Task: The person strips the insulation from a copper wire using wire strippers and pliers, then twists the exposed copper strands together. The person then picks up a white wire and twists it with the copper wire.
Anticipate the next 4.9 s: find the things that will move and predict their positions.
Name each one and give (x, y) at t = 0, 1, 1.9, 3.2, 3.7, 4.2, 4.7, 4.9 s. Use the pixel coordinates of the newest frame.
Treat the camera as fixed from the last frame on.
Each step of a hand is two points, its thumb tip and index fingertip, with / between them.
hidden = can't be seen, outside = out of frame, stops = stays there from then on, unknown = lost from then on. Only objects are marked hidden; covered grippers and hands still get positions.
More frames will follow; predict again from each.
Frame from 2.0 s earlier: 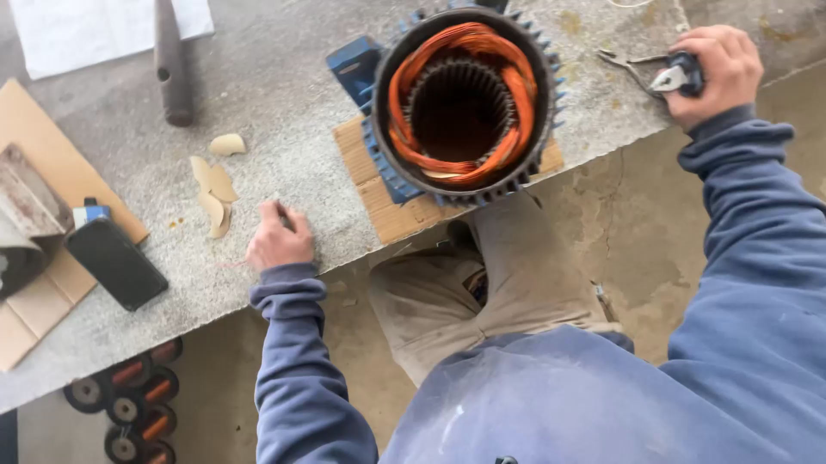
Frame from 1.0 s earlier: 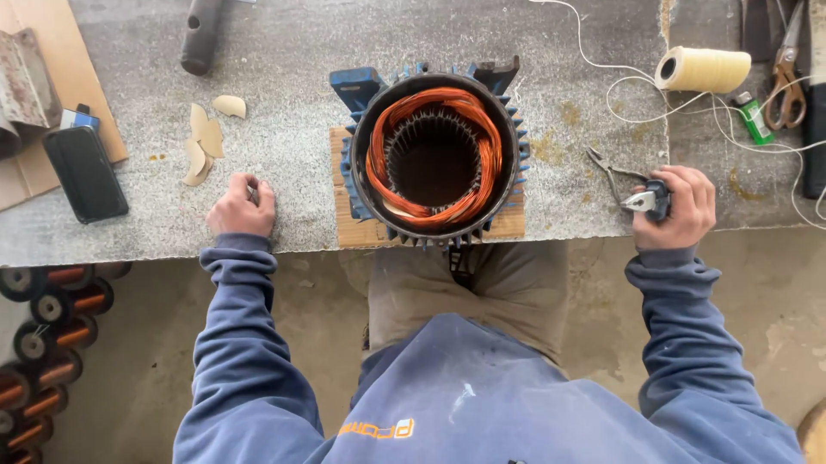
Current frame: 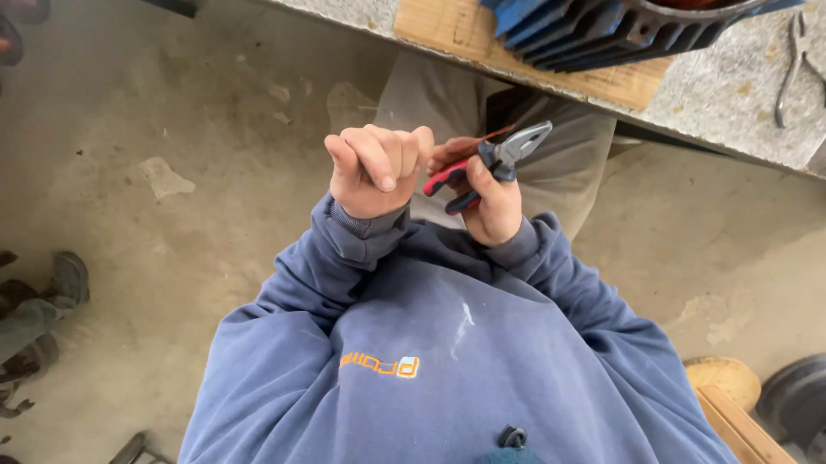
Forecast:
red and blue handled combination pliers: (488, 162) (547, 212) (499, 194) (509, 180) stops
thin piece of copper wire: (475, 139) (463, 183) (467, 169) (471, 172) (458, 180) stops
left hand: (324, 144)/(381, 187) (488, 181)/(493, 193) (487, 158)/(490, 159) (490, 159)/(491, 159) (487, 158)/(483, 156) (482, 159)/(474, 161) stops
right hand: (469, 166)/(445, 158) (506, 191)/(519, 180) (488, 214)/(493, 164) (484, 201)/(488, 164) (486, 194)/(489, 143) (486, 196)/(484, 153) (488, 198)/(486, 153) (492, 193)/(489, 160)

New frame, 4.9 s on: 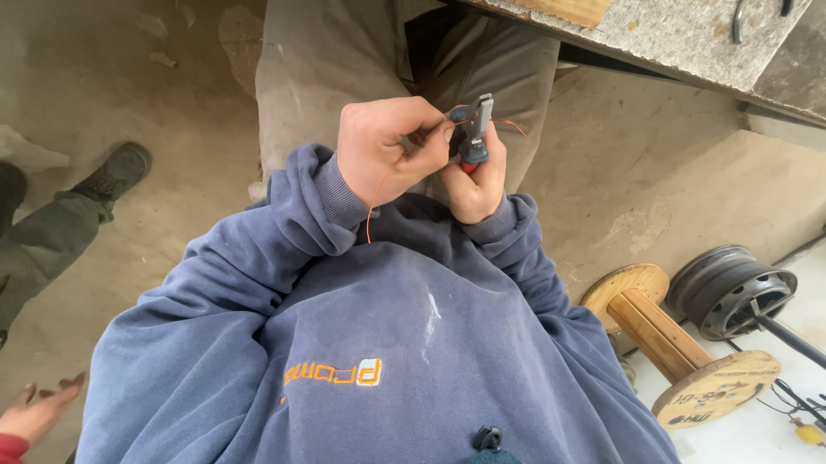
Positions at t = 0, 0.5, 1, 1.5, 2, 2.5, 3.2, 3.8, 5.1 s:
red and blue handled combination pliers: (472, 135) (506, 142) (571, 160) (514, 172) (475, 199) (472, 185) (468, 166) outside (578, 5)
thin piece of copper wire: (418, 139) (433, 151) (400, 124) (389, 30) outside hidden hidden outside outside
left hand: (445, 128)/(440, 130) (464, 142)/(456, 143) (474, 114)/(471, 120) (447, 67)/(438, 79) (428, 27)/(421, 37) (490, 50)/(477, 61) (540, 16)/(522, 31) outside outside
right hand: (451, 158)/(448, 118) (486, 147)/(501, 121) (568, 169)/(594, 152) (505, 191)/(519, 182) (467, 216)/(474, 211) (650, 180)/(646, 181) (455, 171)/(458, 163) (573, 39)/outside (563, 38)/outside

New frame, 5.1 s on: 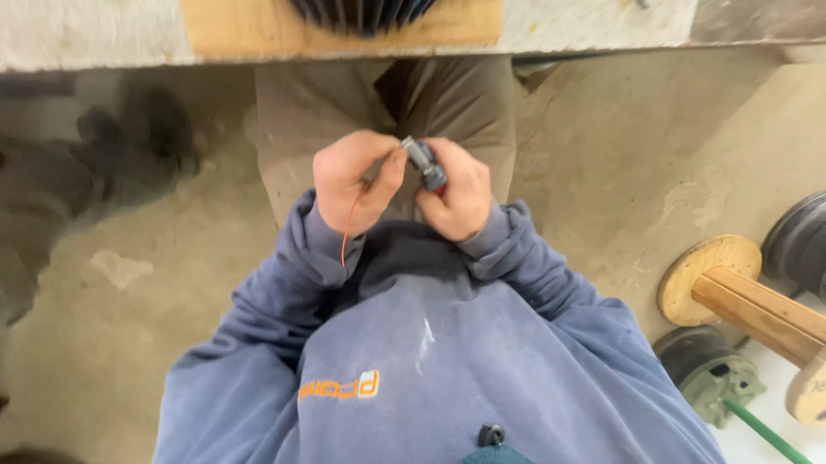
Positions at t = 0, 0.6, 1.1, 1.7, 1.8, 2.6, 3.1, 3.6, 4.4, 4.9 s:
red and blue handled combination pliers: (427, 168) (442, 167) (438, 171) (429, 163) (432, 164) (430, 149) (396, 168) (425, 180) (432, 183) (431, 194)
thin piece of copper wire: (357, 196) (373, 200) (373, 199) (365, 207) (365, 193) (351, 130) (321, 152) (364, 135) (371, 137) (369, 170)
left hand: (404, 150)/(402, 148) (418, 158)/(414, 152) (415, 160)/(413, 156) (444, 173)/(431, 141) (445, 172)/(441, 144) (460, 190)/(423, 97) (429, 175)/(434, 151) (447, 206)/(434, 198) (450, 210)/(438, 203) (448, 204)/(448, 184)
right hand: (430, 185)/(423, 142) (440, 190)/(432, 140) (442, 191)/(433, 156) (433, 182)/(429, 154) (434, 178)/(430, 150) (418, 179)/(425, 138) (417, 210)/(406, 158) (458, 164)/(432, 136) (462, 155)/(443, 144) (463, 173)/(443, 160)

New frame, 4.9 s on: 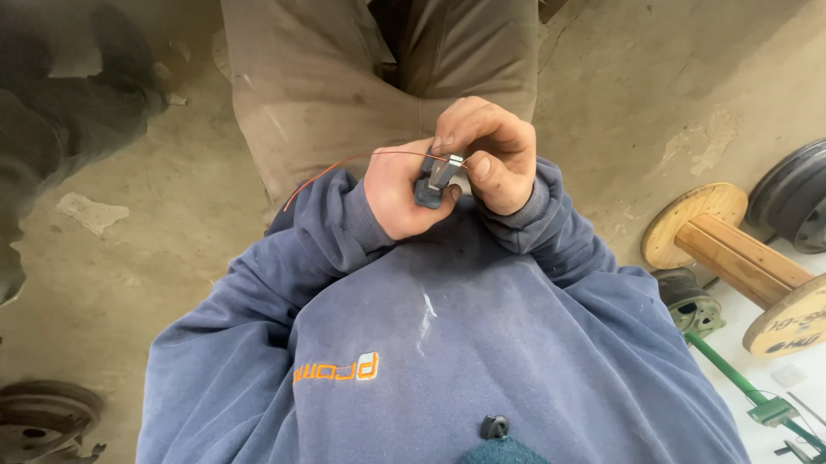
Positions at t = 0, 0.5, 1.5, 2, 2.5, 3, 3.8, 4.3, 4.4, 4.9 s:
red and blue handled combination pliers: (435, 180) (427, 174) (441, 172) (439, 175) (438, 173) (439, 170) (443, 174) stops
thin piece of copper wire: (364, 155) (361, 186) (386, 139) (378, 175) (379, 170) (385, 159) (391, 171) (392, 160) (389, 168) (393, 167)
left hand: (454, 192)/(455, 170) (440, 180)/(429, 163) (455, 194)/(451, 173) (447, 181)/(445, 169) (447, 182)/(443, 170) (450, 179)/(451, 166) (450, 179)/(446, 169) (455, 180)/(457, 166) (453, 182)/(455, 170) (453, 179)/(450, 170)
right hand: (476, 163)/(451, 144) (489, 178)/(465, 164) (483, 151)/(498, 145) (502, 170)/(478, 152) (480, 171)/(489, 158) (509, 165)/(485, 148) (482, 161)/(502, 155) (507, 160)/(484, 169) (506, 164)/(487, 169) (493, 165)/(505, 155)

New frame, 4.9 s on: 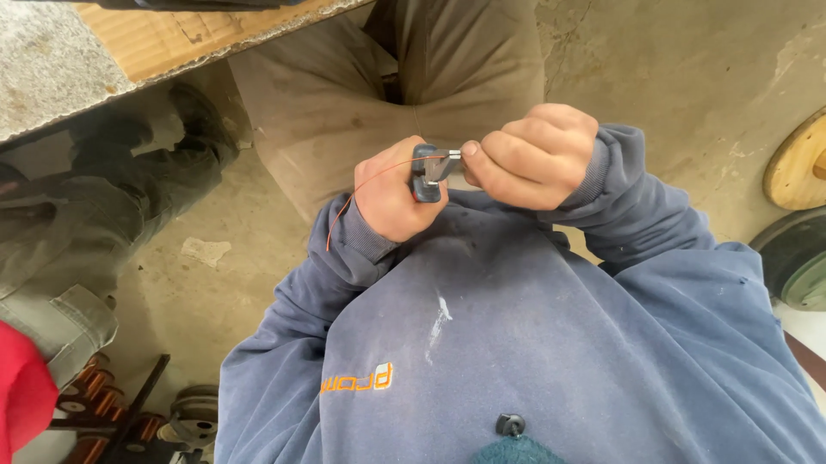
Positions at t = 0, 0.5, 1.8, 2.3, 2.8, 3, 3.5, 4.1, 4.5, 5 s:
red and blue handled combination pliers: (430, 171) (428, 171) (429, 168) (400, 163) (410, 170) (418, 174) (396, 185) (405, 191) (379, 207) (383, 202)
thin piece of copper wire: (369, 179) (364, 178) (364, 175) (316, 121) (337, 123) (351, 117) (339, 99) (355, 104) (370, 108) (355, 120)
small bare metal cutting pliers: hidden hidden hidden hidden hidden (677, 2) (450, 159) (450, 149) (465, 164) (477, 166)
left hand: (440, 176)/(433, 168) (438, 175)/(433, 168) (437, 180)/(438, 165) (435, 190)/(424, 188) (439, 198)/(426, 195) (439, 207)/(428, 198) (412, 227)/(414, 222) (415, 235)/(413, 231) (377, 251)/(363, 245) (389, 236)/(379, 227)
right hand: (466, 156)/(470, 145) (472, 144)/(460, 155) (474, 139)/(464, 163) outside outside (679, 2)/(637, 4) (451, 171)/(446, 183) (450, 167)/(447, 168) (474, 168)/(467, 157) (479, 179)/(475, 176)

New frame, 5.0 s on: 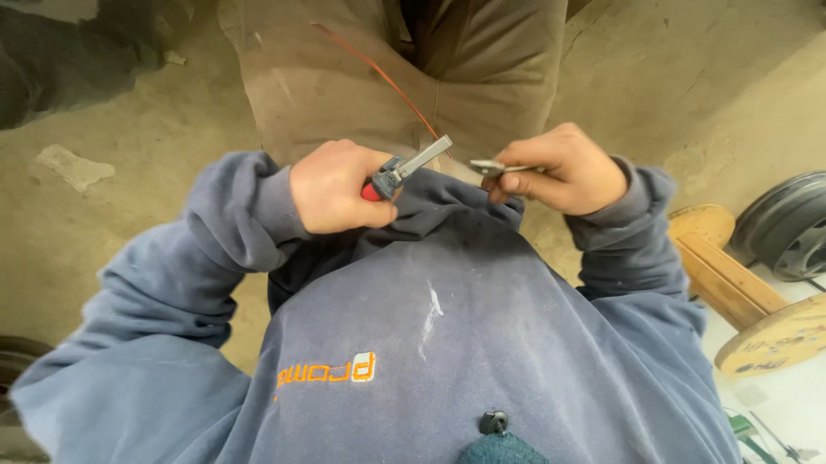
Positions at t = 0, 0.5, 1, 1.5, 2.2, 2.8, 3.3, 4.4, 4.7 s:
red and blue handled combination pliers: (391, 178) (418, 187) (422, 170) (422, 176) (419, 175) (430, 202) (416, 239) (434, 196) (436, 207)
thin piece of copper wire: (390, 81) (347, 136) (377, 251) (372, 259) (370, 258) (342, 191) (402, 135) (359, 225) (398, 284)
small bare metal cutting pliers: (501, 169) (465, 220) (469, 260) (455, 262) (455, 258) (474, 227) (499, 216) (486, 236) (488, 262)
left hand: (389, 214)/(377, 202) (433, 209)/(433, 196) (458, 127)/(435, 122) (461, 129)/(432, 124) (462, 130)/(433, 125) (448, 215)/(446, 191) (411, 284)/(407, 269) (456, 193)/(446, 178) (447, 173)/(435, 165)
right hand: (502, 183)/(493, 179) (480, 224)/(456, 242) (486, 261)/(467, 290) (474, 266)/(453, 297) (476, 266)/(450, 293) (493, 244)/(465, 254) (510, 212)/(500, 204) (495, 247)/(480, 268) (504, 271)/(492, 298)

